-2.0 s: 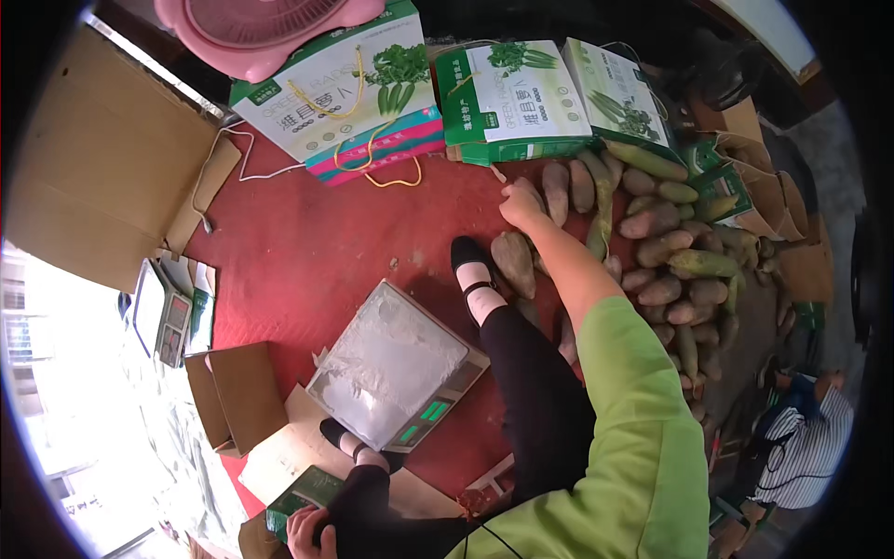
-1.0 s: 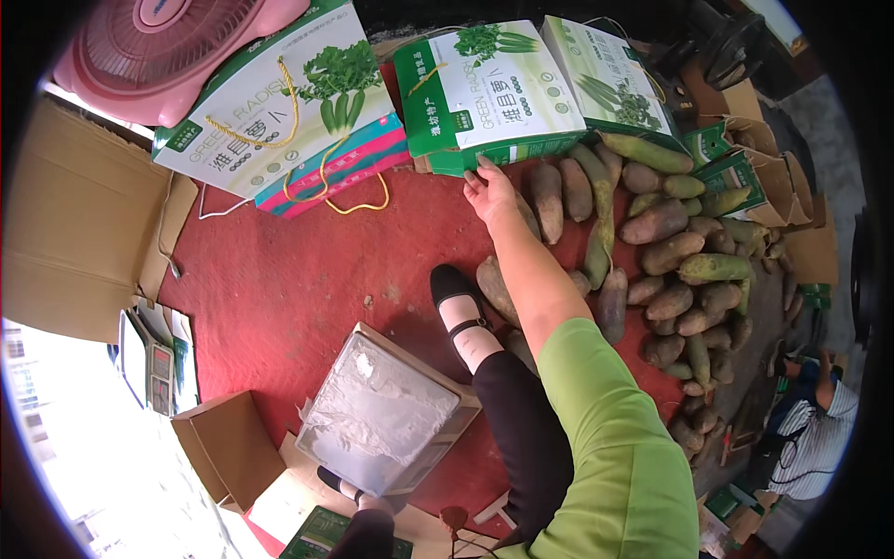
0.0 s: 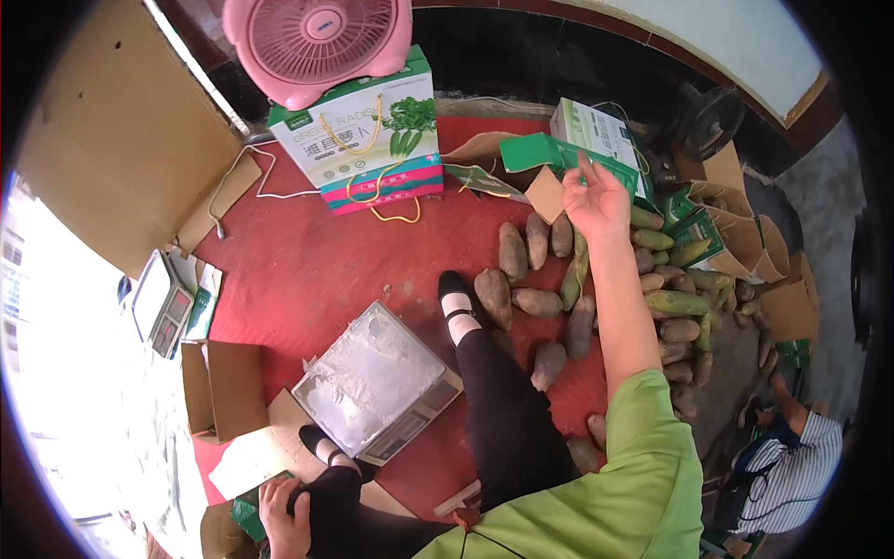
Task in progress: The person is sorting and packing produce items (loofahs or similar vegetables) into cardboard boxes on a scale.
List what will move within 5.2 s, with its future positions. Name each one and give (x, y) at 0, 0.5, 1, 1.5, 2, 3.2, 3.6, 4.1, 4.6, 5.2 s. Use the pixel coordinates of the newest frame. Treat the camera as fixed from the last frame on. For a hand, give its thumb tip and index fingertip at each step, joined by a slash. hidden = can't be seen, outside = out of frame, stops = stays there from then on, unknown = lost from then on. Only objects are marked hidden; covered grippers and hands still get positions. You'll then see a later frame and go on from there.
green and white cardboard gift box: (538, 170) (503, 221) (269, 463) (265, 449) (312, 427) (314, 436) (321, 418) (322, 424) (339, 414) (340, 418)
left hand: (305, 499)/(299, 487) (303, 496)/(291, 483) (291, 487)/(249, 461) (263, 476)/(262, 465) (344, 458)/(341, 445) (391, 457)/(384, 429) (244, 480)/(238, 473) (256, 438)/(270, 438) (304, 444)/(265, 427) (286, 448)/(269, 447)
right hand: (596, 161)/(582, 152) (596, 172)/(574, 154) (352, 403)/(323, 388) (363, 307)/(361, 305) (416, 296)/(412, 289) (360, 405)/(310, 356) (365, 410)/(304, 351) (363, 418)/(300, 359) (366, 415)/(311, 360) (441, 332)/(423, 282)

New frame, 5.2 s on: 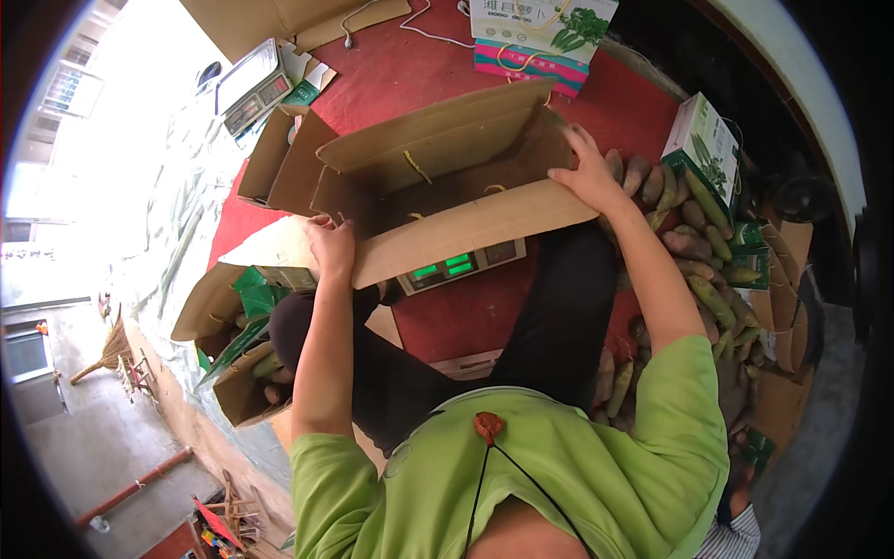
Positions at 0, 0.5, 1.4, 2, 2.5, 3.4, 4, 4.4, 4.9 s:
green and white cardboard gift box: (444, 189) (438, 188) (429, 186) (420, 172) (408, 164) (405, 178) (440, 190) (440, 195) (442, 212)
brown radish: hidden hidden hidden (638, 362) (638, 362) (627, 362) (658, 357) (644, 187) (481, 196)
left hand: (344, 222)/(325, 217) (349, 229)/(322, 192) (347, 238)/(329, 204) (345, 228)/(315, 202) (340, 222)/(312, 201) (342, 232)/(307, 204) (366, 236)/(324, 203) (368, 240)/(326, 207) (370, 260)/(324, 220)
right hand: (555, 172)/(560, 126) (539, 175)/(566, 119) (527, 160)/(528, 130) (569, 185)/(575, 169) (569, 349)/(570, 342) (632, 382)/(649, 380) (663, 362)/(682, 353) (662, 210)/(681, 178) (496, 204)/(483, 170)

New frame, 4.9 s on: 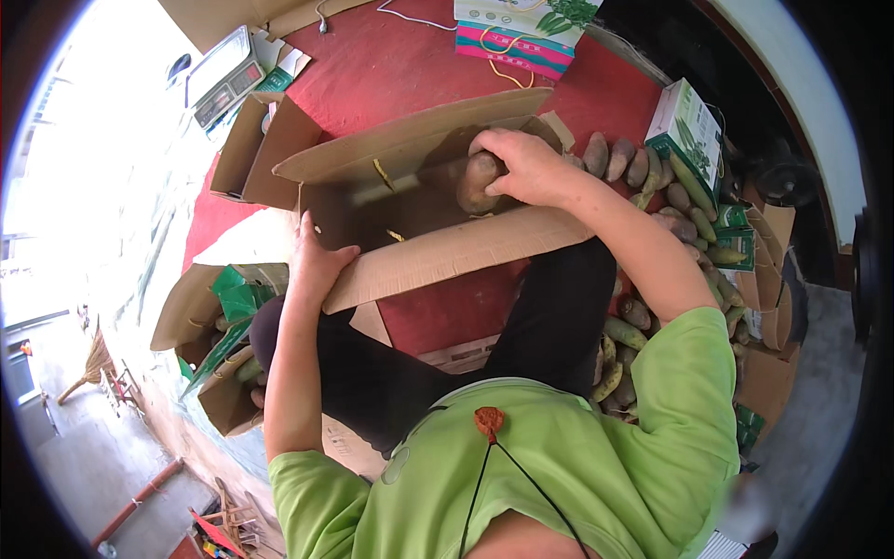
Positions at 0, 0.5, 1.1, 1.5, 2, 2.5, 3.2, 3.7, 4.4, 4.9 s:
green and white cardboard gift box: (430, 198) (419, 195) (421, 198) (417, 197) (411, 173) (404, 163) (402, 163) (422, 185) (428, 186) (413, 187)
brown radish: (479, 182) (420, 192) hidden hidden hidden hidden hidden hidden (417, 204) (417, 204)
plump green radish: hidden hidden hidden hidden (588, 287) (588, 287) (583, 285) (596, 283) (513, 126) (416, 171)
left hand: (355, 252)/(304, 213) (351, 250)/(305, 212) (346, 242)/(303, 204) (341, 244)/(301, 208) (341, 235)/(303, 204) (330, 231)/(295, 204) (332, 236)/(298, 206) (344, 240)/(301, 207) (354, 239)/(303, 206) (355, 238)/(302, 202)
right hand: (491, 189)/(476, 154) (419, 189)/(418, 170) (456, 135)/(446, 114) (543, 158)/(549, 145) (537, 149)/(537, 134) (580, 305)/(581, 303) (571, 287)/(584, 298) (583, 288)/(587, 291) (561, 162)/(550, 98) (456, 193)/(447, 158)

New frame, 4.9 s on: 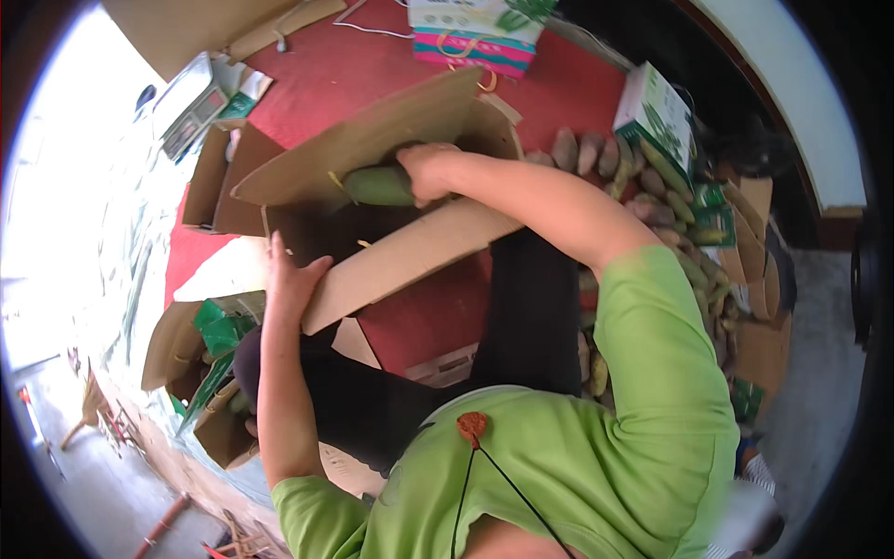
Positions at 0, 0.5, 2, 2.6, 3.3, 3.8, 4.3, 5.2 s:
green and white cardboard gift box: (380, 203) (377, 198) (375, 195) (395, 200) (398, 201) (388, 198) (375, 186) (355, 180)
plump green radish: (383, 186) (407, 181) stops
thick purplish-brown radish: hidden hidden (568, 329) (589, 283) (509, 126) hidden hidden hidden
left hand: (326, 261)/(272, 230) (314, 261)/(268, 229) (314, 260)/(277, 228) (326, 265)/(274, 234) (329, 263)/(276, 233) (319, 256)/(273, 226) (305, 259)/(268, 232) (294, 258)/(265, 231)
right hand: (423, 205)/(411, 170) (498, 147)/(486, 119) (534, 320)/(546, 306) (566, 308)/(577, 279) (514, 150)/(507, 73) (471, 156)/(469, 129) (571, 261)/(574, 253) (537, 308)/(538, 296)

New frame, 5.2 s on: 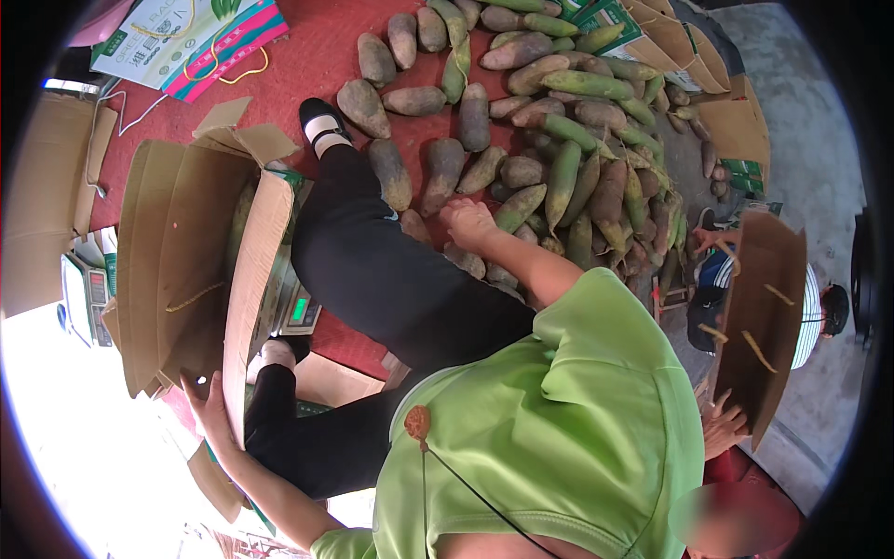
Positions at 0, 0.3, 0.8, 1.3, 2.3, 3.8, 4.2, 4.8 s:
green and white cardboard gift box: (207, 268) (206, 266) (227, 261) (226, 274) (228, 268) stops
tapered green radish: (562, 182) (562, 182) (571, 164) (493, 105) (225, 274) stops
long green radish: hidden hidden hidden hidden hidden (526, 173) (459, 98) (212, 238)
left hand: (215, 375)/(187, 368) (214, 374)/(186, 367) (224, 369)/(188, 367) (231, 368)/(188, 370) (223, 364)/(184, 365) (225, 358)/(186, 364) (229, 354)/(188, 361) (230, 348)/(185, 357)
right hand: (453, 232)/(447, 219) (498, 199)/(495, 181) (553, 182)/(588, 171) (498, 140)/(518, 100) (199, 200)/(178, 174) (528, 215)/(516, 193) (488, 134)/(471, 90) (210, 260)/(162, 251)

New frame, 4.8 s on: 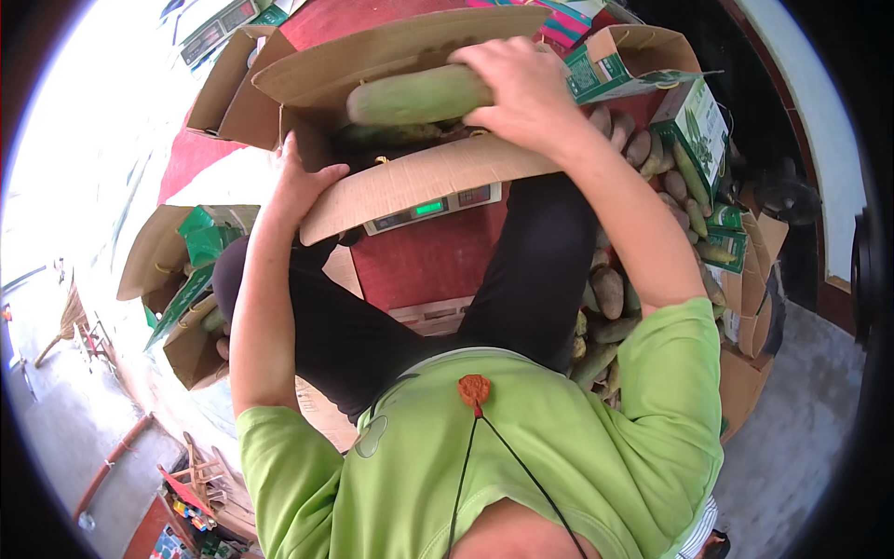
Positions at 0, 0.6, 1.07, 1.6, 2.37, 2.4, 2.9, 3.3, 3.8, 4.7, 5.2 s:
green and white cardboard gift box: (416, 129) (403, 120) (397, 114) (413, 115) (409, 131) (411, 131) (417, 127) (420, 125) (417, 127) (397, 115) (394, 124)
long green radish: (419, 95) (400, 143) stops
greenish-brown radish: hidden (612, 289) (612, 289) (612, 289) (612, 262) (614, 241) (613, 181) (569, 67) (473, 101) stops
left hand: (339, 171)/(286, 132) (323, 166)/(278, 130) (312, 166)/(272, 134) (326, 168)/(290, 131) (328, 173)/(280, 137) (327, 175)/(276, 139) (335, 171)/(284, 132) (335, 171)/(285, 132) (333, 167)/(283, 131) (304, 168)/(267, 137) (310, 169)/(268, 137)
right hand: (477, 109)/(462, 59) (616, 195)/(621, 184) (543, 297)/(545, 289) (562, 260)/(561, 257) (566, 251)/(557, 251) (566, 248)/(555, 248) (607, 208)/(602, 204) (604, 114)/(606, 86) (596, 192)/(594, 182) (527, 294)/(526, 293) (627, 279)/(637, 280)

